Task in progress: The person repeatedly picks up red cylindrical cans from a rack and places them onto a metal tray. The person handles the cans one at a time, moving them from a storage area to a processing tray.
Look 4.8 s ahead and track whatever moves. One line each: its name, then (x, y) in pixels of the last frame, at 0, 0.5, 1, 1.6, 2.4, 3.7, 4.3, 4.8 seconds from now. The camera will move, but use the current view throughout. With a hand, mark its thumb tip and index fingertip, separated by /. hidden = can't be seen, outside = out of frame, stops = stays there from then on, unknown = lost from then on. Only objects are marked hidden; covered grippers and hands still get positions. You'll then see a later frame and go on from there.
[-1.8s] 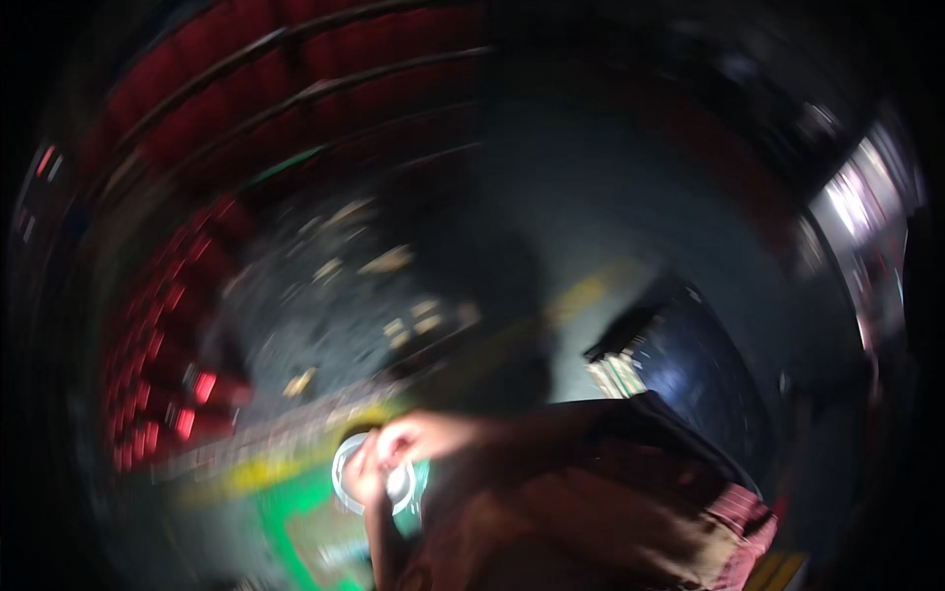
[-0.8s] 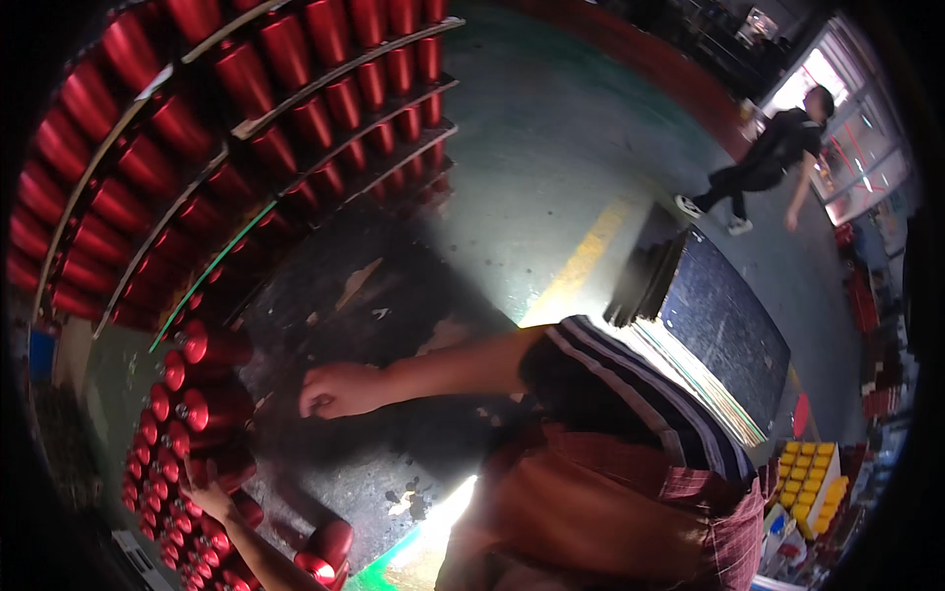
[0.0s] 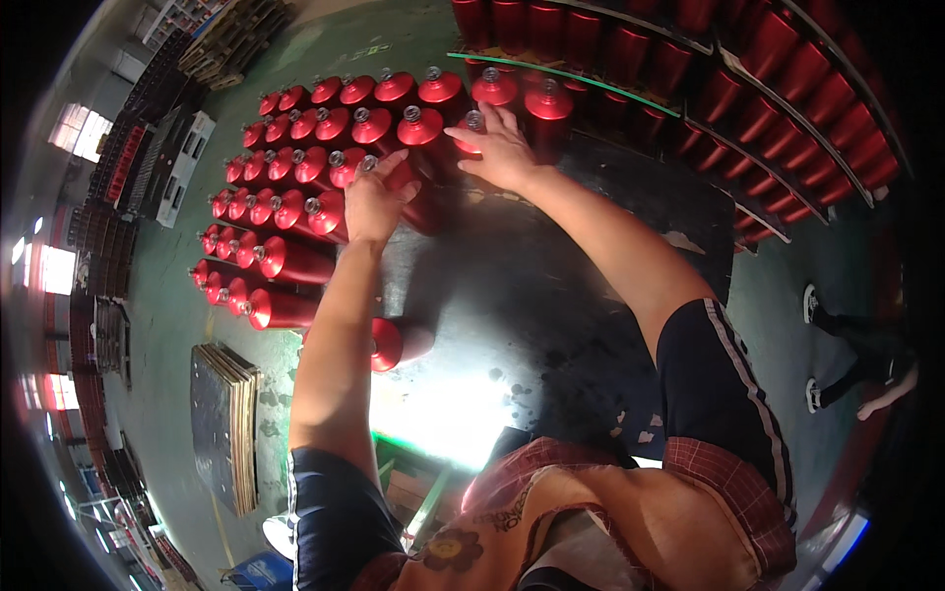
red metal can: (390, 185) (332, 344) (389, 525) (388, 518) (479, 412) (505, 419) stops
red metal can: (474, 136) (490, 179) (459, 507) (407, 494) (576, 307) (583, 324) stops
red metal can: (331, 217) (331, 217) (331, 217) (331, 217) (331, 217) (333, 261) (517, 428) (494, 423)
red metal can: (425, 137) (425, 137) (425, 137) (425, 137) (425, 137) (622, 165) (454, 466) (445, 466)
left hand: (414, 191)/(402, 157) (296, 304)/(280, 275) (398, 522)/(406, 503) (394, 498)/(402, 484) (502, 406)/(506, 387) (307, 292)/(275, 247) (411, 496)/(418, 472) (428, 485)/(441, 470)
right hand: (467, 163)/(450, 129) (473, 186)/(473, 147) (487, 442)/(457, 433) (411, 467)/(399, 487) (566, 323)/(550, 301) (670, 136)/(663, 106) (475, 441)/(446, 451) (471, 460)/(449, 467)

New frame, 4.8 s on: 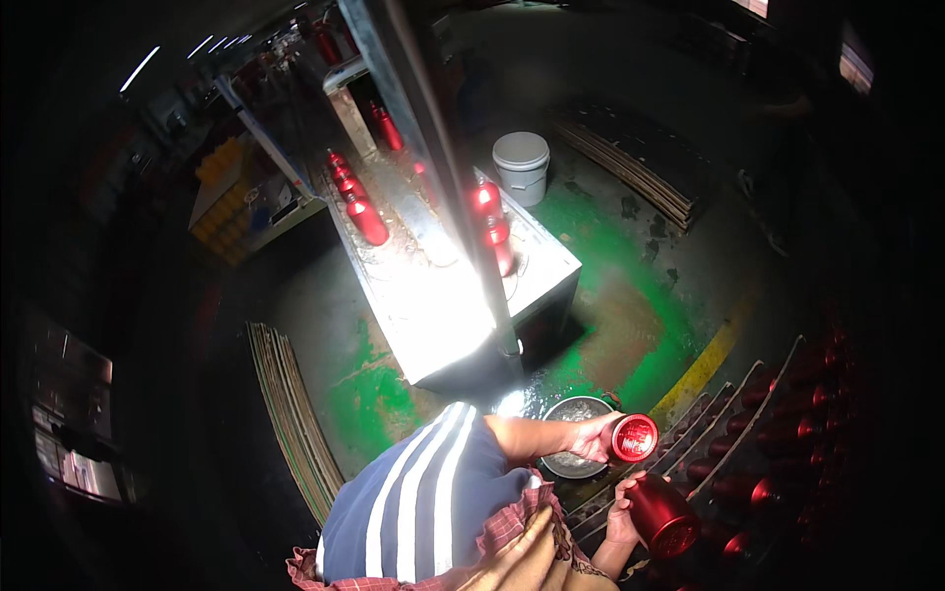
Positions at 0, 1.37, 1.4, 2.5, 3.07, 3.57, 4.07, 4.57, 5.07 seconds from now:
red metal can: (753, 576) (753, 576) (753, 576) (706, 563) (588, 510) (455, 477) (400, 291) (459, 243) (481, 268)
red metal can: outside outside outside outside outside outside (414, 342) (457, 222) (466, 237)
red metal can: (661, 514) (744, 497) (742, 502) (715, 535) (568, 521) (437, 384) (341, 258) (418, 177) (426, 172)
red metal can: (629, 437) outside outside outside outside outside (394, 356) (438, 219) (483, 237)
left hand: (626, 414)/(636, 438) (724, 508)/(742, 511) (721, 513)/(739, 518) (700, 569)/(710, 569) (580, 519)/(591, 520) (421, 492)/(439, 485) (378, 265)/(379, 262) (445, 199)/(451, 197) (454, 196)/(468, 194)
right hand: (665, 496)/(669, 474) outside outside outside outside outside (414, 368)/(431, 360) (450, 230)/(460, 227) (504, 246)/(518, 243)

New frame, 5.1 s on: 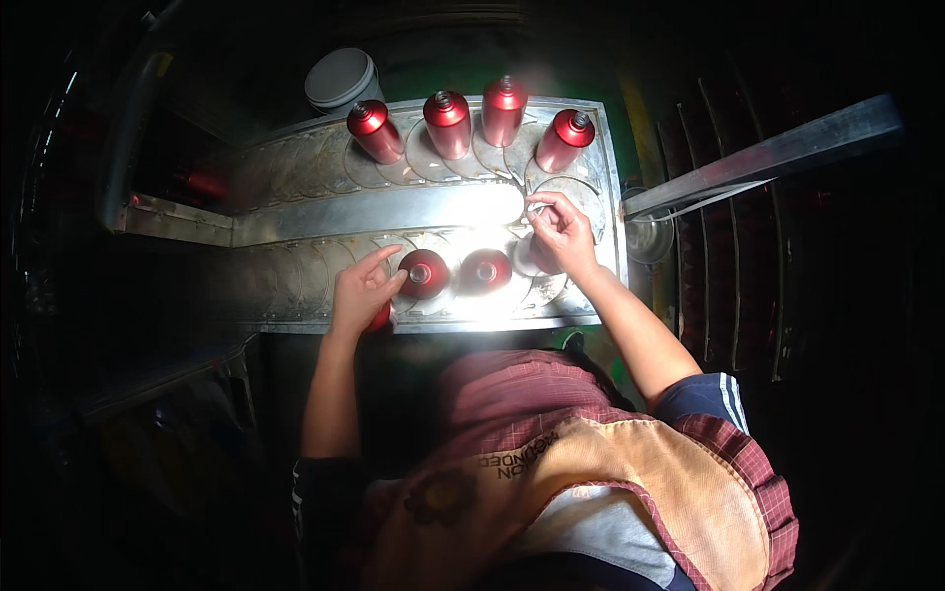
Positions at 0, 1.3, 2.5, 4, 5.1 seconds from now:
red metal can: (378, 313) (769, 256) hidden hidden hidden
red metal can: (539, 251) (764, 185) hidden hidden hidden
red metal can: hidden hidden (793, 102) (756, 164) (798, 112)
red metal can: hidden hidden (837, 143) (842, 185) (863, 184)
left hand: (401, 270)/(400, 247) (780, 220)/(775, 226) (791, 114)/(798, 106) (763, 152)/(762, 165) (797, 110)/(801, 102)
right hand: (529, 224)/(529, 204) (796, 294)/(798, 288) (812, 140)/(816, 129) (810, 180)/(809, 175) (835, 201)/(841, 195)

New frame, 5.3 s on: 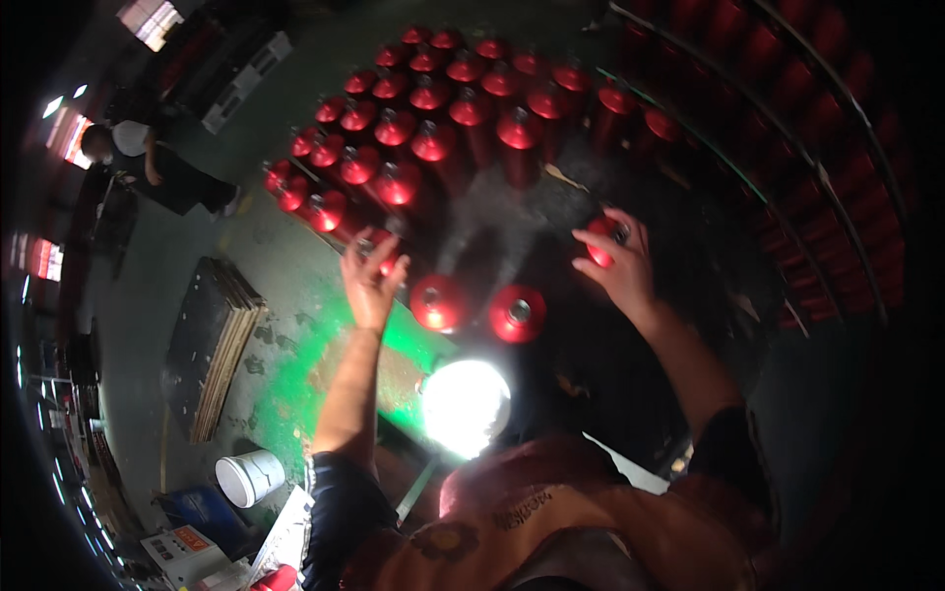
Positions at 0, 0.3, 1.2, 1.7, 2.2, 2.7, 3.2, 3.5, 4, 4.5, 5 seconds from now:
red metal can: (381, 254) (408, 264) stops
red metal can: (602, 241) (618, 267) (595, 262) stops
red metal can: (399, 189) (399, 189) (418, 192) (430, 200) (310, 201) (358, 449) (359, 468) (361, 463) (440, 424) (595, 367) (542, 377)
red metal can: (518, 140) (518, 140) (518, 140) (534, 166) (572, 145) (421, 480) (401, 463) (404, 472) (636, 404) (684, 369) (651, 358)
left hand: (408, 264)/(396, 241) (427, 281)/(419, 255) (440, 209)/(448, 180) (444, 215)/(451, 179) (254, 224)/(236, 181) (354, 444)/(374, 429) (373, 448)/(398, 438) (375, 440)/(402, 432) (431, 422)/(426, 389) (599, 392)/(620, 380) (576, 369)/(568, 324)
right hand: (587, 269)/(587, 239) (599, 294)/(592, 267) (534, 160)/(515, 128) (543, 180)/(525, 156) (611, 122)/(613, 75) (455, 405)/(432, 407) (415, 414)/(393, 429) (421, 419)/(402, 424) (661, 370)/(670, 340) (653, 357)/(654, 340) (628, 291)/(639, 253)

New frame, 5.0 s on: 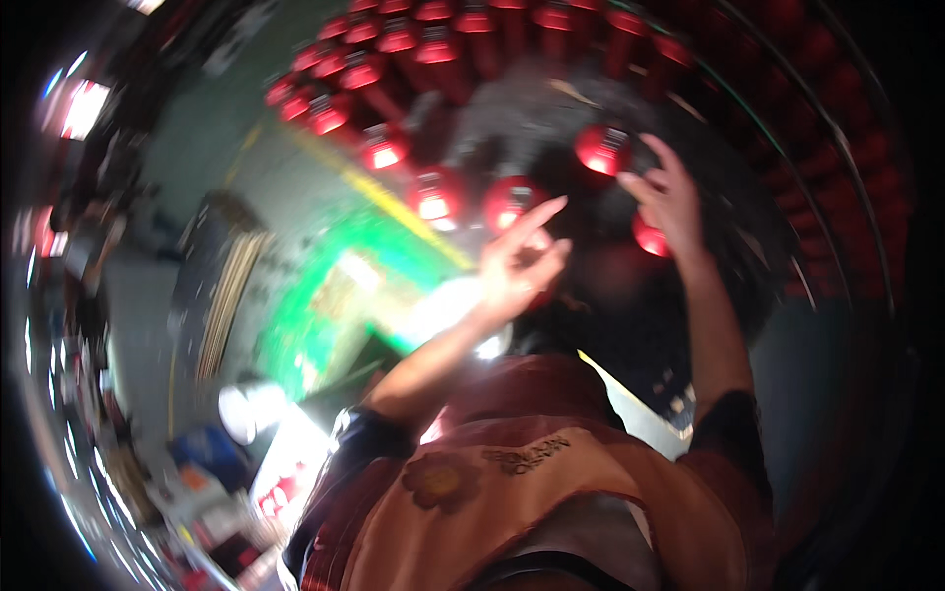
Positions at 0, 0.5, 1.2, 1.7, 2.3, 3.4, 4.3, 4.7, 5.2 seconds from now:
red metal can: (512, 204) (537, 244) (490, 573) outside (303, 586) (256, 520) (259, 555) (262, 575) (262, 575)
red metal can: (602, 151) (645, 188) (610, 417) outside outside (247, 528) (261, 577) stops
red metal can: (534, 254) (511, 476) outside outside outside (260, 582) stops
red metal can: (653, 232) (657, 271) (639, 448) outside outside (264, 541) (291, 585) outside (324, 587)
left hand: (571, 247)/(564, 196) (555, 265)/(554, 234) (495, 588)/(489, 578) outside outside (236, 517)/(234, 513) (257, 542)/(250, 539) (317, 577)/(306, 566) (339, 577)/(324, 566)
right hand: (631, 182)/(643, 146) (656, 181)/(660, 166) (650, 412)/(651, 406) outside outside (257, 518)/(253, 514) (282, 564)/(276, 558) (308, 572)/(304, 569) (327, 574)/(320, 571)

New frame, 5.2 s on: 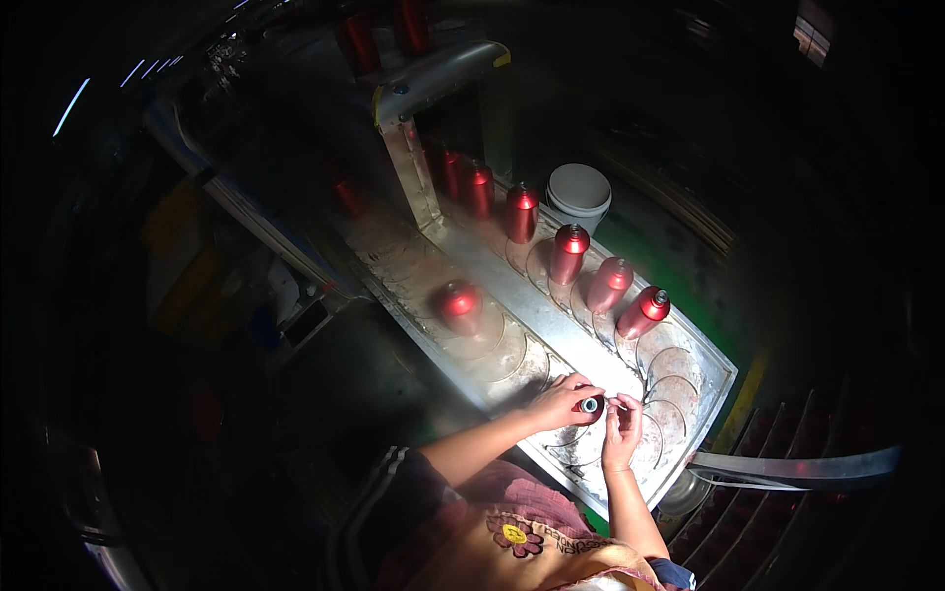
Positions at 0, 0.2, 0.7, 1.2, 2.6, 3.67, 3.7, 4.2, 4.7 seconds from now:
red metal can: (586, 405) (604, 402) (653, 343) (718, 304) (768, 273) hidden hidden hidden hidden
left hand: (588, 419)/(601, 391) (595, 404)/(605, 382) (649, 326)/(650, 308) (685, 285)/(684, 271) (756, 355)/(751, 367) (725, 317)/(726, 321) (730, 309)/(731, 313) (755, 231)/(753, 240) (711, 191)/(713, 191)
right hand: (610, 405)/(617, 395) (628, 409)/(634, 398) (675, 488)/(682, 481) (704, 526)/(710, 522) (798, 504)/(799, 501) (796, 371)/(797, 368) (799, 362)/(799, 359) (814, 288)/(814, 284) (817, 234)/(816, 230)

